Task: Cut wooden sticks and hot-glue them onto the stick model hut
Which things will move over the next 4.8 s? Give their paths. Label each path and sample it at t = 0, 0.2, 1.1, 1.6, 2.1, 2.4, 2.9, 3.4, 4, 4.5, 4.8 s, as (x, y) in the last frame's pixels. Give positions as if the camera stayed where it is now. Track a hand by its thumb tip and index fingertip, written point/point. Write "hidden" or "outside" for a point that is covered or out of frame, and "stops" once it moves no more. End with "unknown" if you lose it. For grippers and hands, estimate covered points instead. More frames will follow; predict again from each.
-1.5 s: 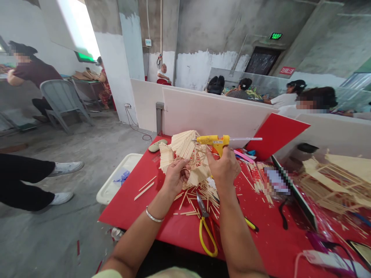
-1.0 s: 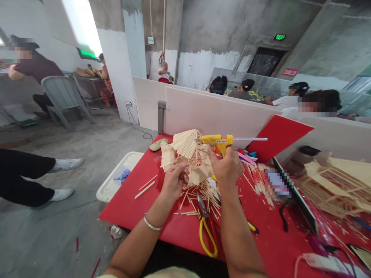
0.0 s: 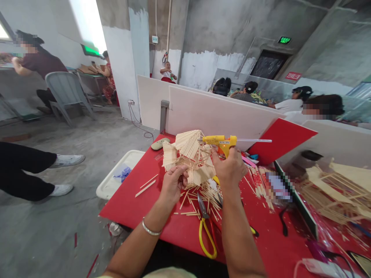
yellow hot glue gun: (222, 141) (220, 140) (215, 141) (220, 151) (239, 176) (233, 181) (204, 156) (200, 153) (198, 155) (199, 154) (198, 152)
left hand: (187, 166)/(187, 168) (186, 167)/(187, 168) (184, 168)/(185, 171) (185, 170)/(186, 173) (210, 198)/(201, 214) (208, 207)/(204, 219) (161, 177)/(157, 170) (165, 177)/(160, 168) (170, 180)/(166, 170) stops
right hand: (215, 149)/(229, 146) (214, 148)/(228, 146) (211, 148)/(223, 146) (213, 159)/(226, 158) (228, 186)/(237, 188) (228, 192)/(231, 189) (198, 163)/(211, 159) (193, 160)/(207, 160) stops

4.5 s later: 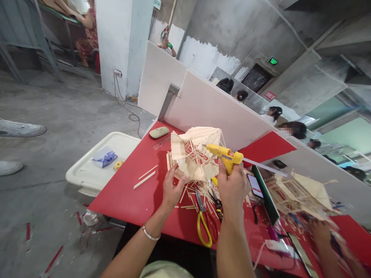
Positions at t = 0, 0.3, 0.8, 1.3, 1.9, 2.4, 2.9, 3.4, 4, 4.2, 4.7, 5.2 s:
yellow hot glue gun: (225, 154) (225, 152) (225, 153) (225, 156) (228, 153) (226, 154) (226, 153) (219, 145) (223, 150) stops
right hand: (221, 162)/(228, 161) (221, 160)/(228, 160) (221, 160)/(228, 161) (219, 162)/(226, 163) (222, 160)/(228, 164) (221, 160)/(227, 163) (221, 160)/(227, 162) (216, 154)/(223, 152) (221, 158)/(227, 158) (221, 161)/(226, 160) stops

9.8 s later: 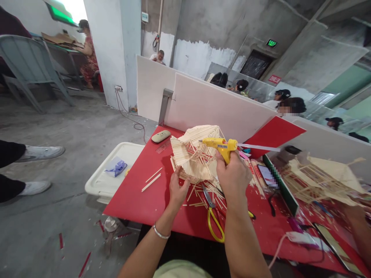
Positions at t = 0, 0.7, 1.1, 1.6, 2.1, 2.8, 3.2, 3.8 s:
yellow hot glue gun: (221, 145) (220, 148) (228, 151) (223, 150) (220, 151) stops
right hand: (219, 154)/(226, 153) (217, 158)/(224, 158) (223, 159)/(230, 160) (221, 159)/(227, 160) (219, 159)/(224, 159) stops

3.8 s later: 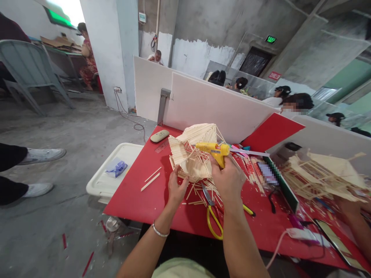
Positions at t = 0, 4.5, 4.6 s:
yellow hot glue gun: (214, 149) (240, 160) (241, 164)
right hand: (212, 158)/(218, 155) (239, 164)/(238, 163) (240, 169)/(240, 165)

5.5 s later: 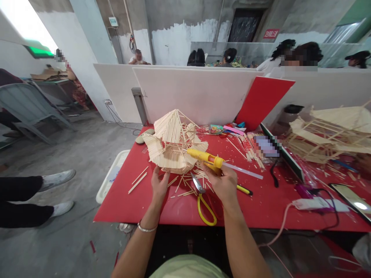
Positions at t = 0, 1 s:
yellow hot glue gun: (207, 159) (199, 161)

